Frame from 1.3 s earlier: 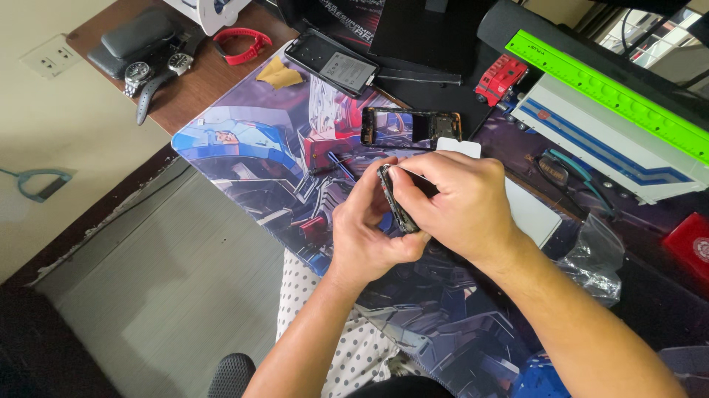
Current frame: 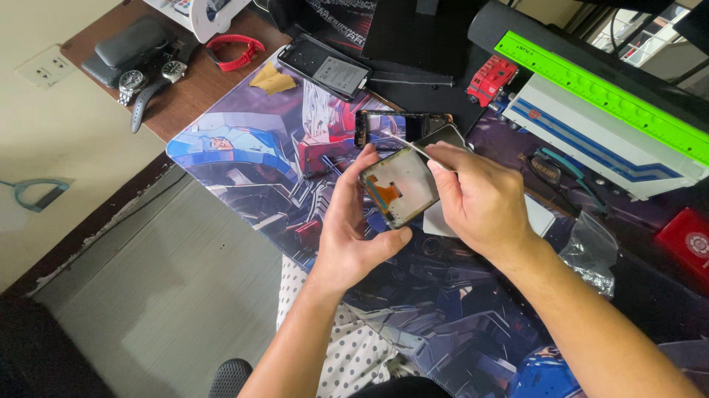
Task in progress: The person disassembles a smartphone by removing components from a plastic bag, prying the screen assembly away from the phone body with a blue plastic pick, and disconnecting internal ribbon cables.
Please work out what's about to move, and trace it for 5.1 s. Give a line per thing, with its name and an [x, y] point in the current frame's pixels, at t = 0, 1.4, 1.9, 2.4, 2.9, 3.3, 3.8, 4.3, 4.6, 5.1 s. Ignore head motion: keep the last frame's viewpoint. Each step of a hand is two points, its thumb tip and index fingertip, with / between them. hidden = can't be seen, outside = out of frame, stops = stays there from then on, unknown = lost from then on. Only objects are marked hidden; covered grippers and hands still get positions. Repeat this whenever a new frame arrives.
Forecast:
phone chassis with orange ribbon cable: [410, 181] [419, 179] [411, 183] [412, 184] [401, 151] [396, 159] [393, 171] [418, 184] stops
silver backing sheet with red patch: [432, 147] [468, 122] [454, 127] [451, 128] [444, 130] [448, 130] [417, 158] [470, 143] [462, 151] [459, 154]
left hand: [408, 236]/[372, 152] [398, 209]/[398, 184] [386, 220]/[391, 182] [389, 225]/[383, 174] [397, 218]/[379, 179] [390, 216]/[370, 181] [358, 204]/[358, 179] [355, 208]/[365, 183] stops
right hand: [433, 162]/[434, 152] [470, 128]/[475, 123] [457, 136]/[463, 133] [456, 138]/[462, 129] [460, 149]/[447, 139] [484, 138]/[450, 149] [416, 194]/[428, 156] [476, 161]/[471, 177] [466, 172]/[454, 144] [460, 174]/[449, 147]

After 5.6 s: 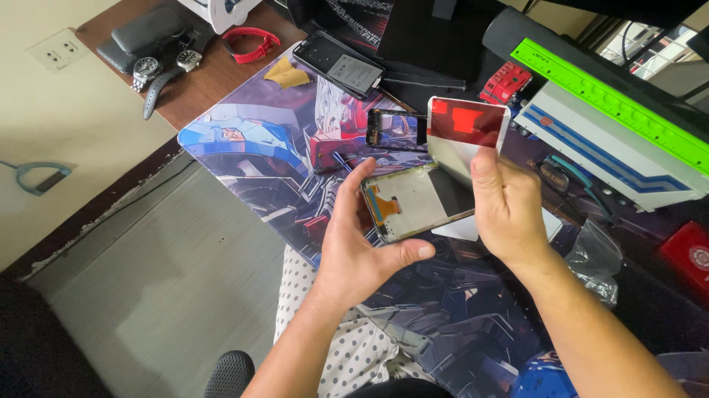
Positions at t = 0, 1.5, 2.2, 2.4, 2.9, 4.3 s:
phone chassis with orange ribbon cable: [425, 199] [376, 187] [364, 188] [358, 181] [348, 173] [346, 173]
silver backing sheet with red patch: [464, 149] [478, 137] [484, 144] [490, 139] [434, 145] [454, 124]
left hand: [431, 249]/[371, 163] [414, 223]/[364, 142] [389, 220]/[365, 154] [400, 204]/[390, 186] [410, 186]/[396, 174] [403, 186]/[388, 174]
right hand: [479, 157]/[472, 179] [460, 160]/[450, 155] [471, 156]/[456, 143] [461, 167]/[455, 175] [419, 195]/[429, 193] [436, 179]/[427, 171]

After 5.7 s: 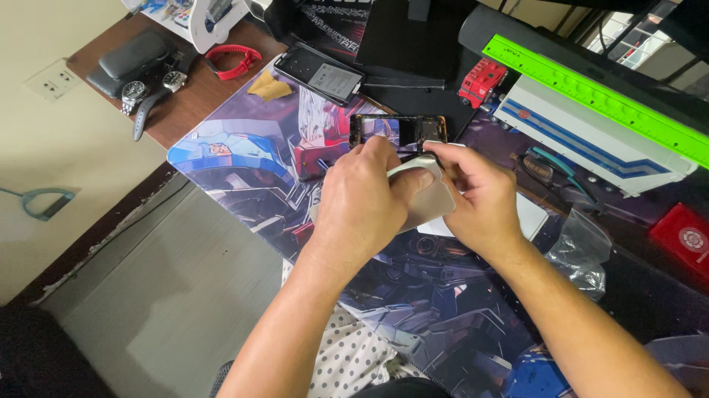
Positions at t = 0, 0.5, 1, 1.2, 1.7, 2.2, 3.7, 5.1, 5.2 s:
phone chassis with orange ribbon cable: [410, 161] [416, 164] [425, 158] [427, 158] [434, 174] [523, 133] [409, 156] [413, 163] [412, 163]
silver backing sheet with red patch: [415, 196] [430, 194] [436, 190] [438, 186] [386, 172] [438, 208] stops
left hand: [426, 175]/[391, 165] [434, 160]/[420, 166] [434, 160]/[428, 164] [437, 161]/[428, 163] [350, 137]/[354, 140] [420, 142]/[420, 134] [399, 133]/[394, 120] [415, 136]/[404, 126] [413, 133]/[403, 127]
right hand: [432, 174]/[430, 146] [434, 177]/[431, 152] [434, 170]/[431, 155] [441, 161]/[432, 154] [489, 144]/[482, 141] [607, 117]/[598, 118] [408, 143]/[410, 119] [410, 147]/[413, 123] [410, 148]/[413, 125]

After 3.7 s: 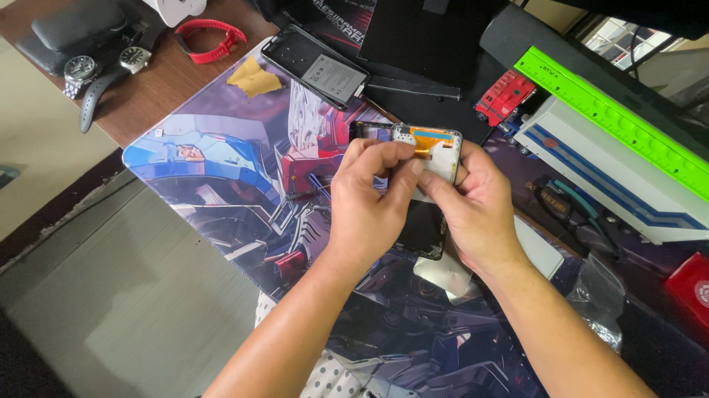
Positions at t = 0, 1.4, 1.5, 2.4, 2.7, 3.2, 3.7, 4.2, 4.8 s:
phone chassis with orange ribbon cable: [423, 193] [428, 203] [426, 203] [420, 211] [426, 218] [421, 223] [411, 227] [410, 236] [408, 237]
left hand: [414, 166]/[409, 151] [435, 176]/[421, 160] [433, 171]/[421, 161] [413, 147]/[403, 153] [405, 153]/[404, 155] [391, 183]/[390, 177] [397, 173]/[391, 154] [391, 172]/[388, 156] [387, 173]/[388, 158]
right hand: [422, 175]/[427, 144] [424, 180]/[430, 150] [424, 181]/[429, 152] [413, 199]/[418, 155] [417, 201]/[422, 155] [425, 206]/[431, 167] [423, 202]/[424, 156] [426, 200]/[417, 174] [425, 202]/[414, 179]

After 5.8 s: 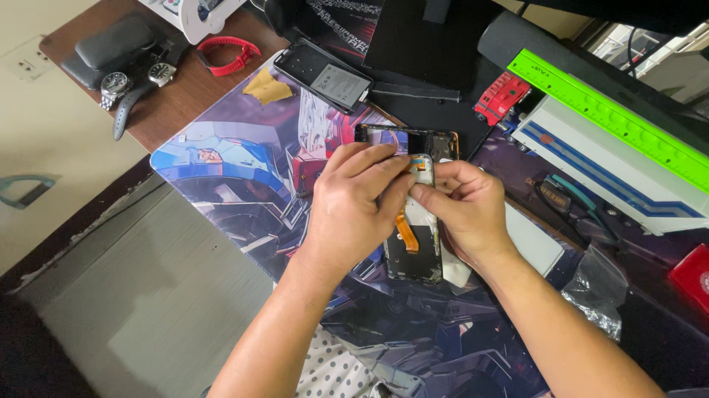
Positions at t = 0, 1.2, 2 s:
phone chassis with orange ribbon cable: [411, 219] [421, 235] [364, 244]
left hand: [406, 179]/[407, 158] [392, 190]/[407, 162] [385, 196]/[384, 176]
right hand: [417, 192]/[419, 173] [418, 201]/[408, 171] [400, 207]/[409, 191]

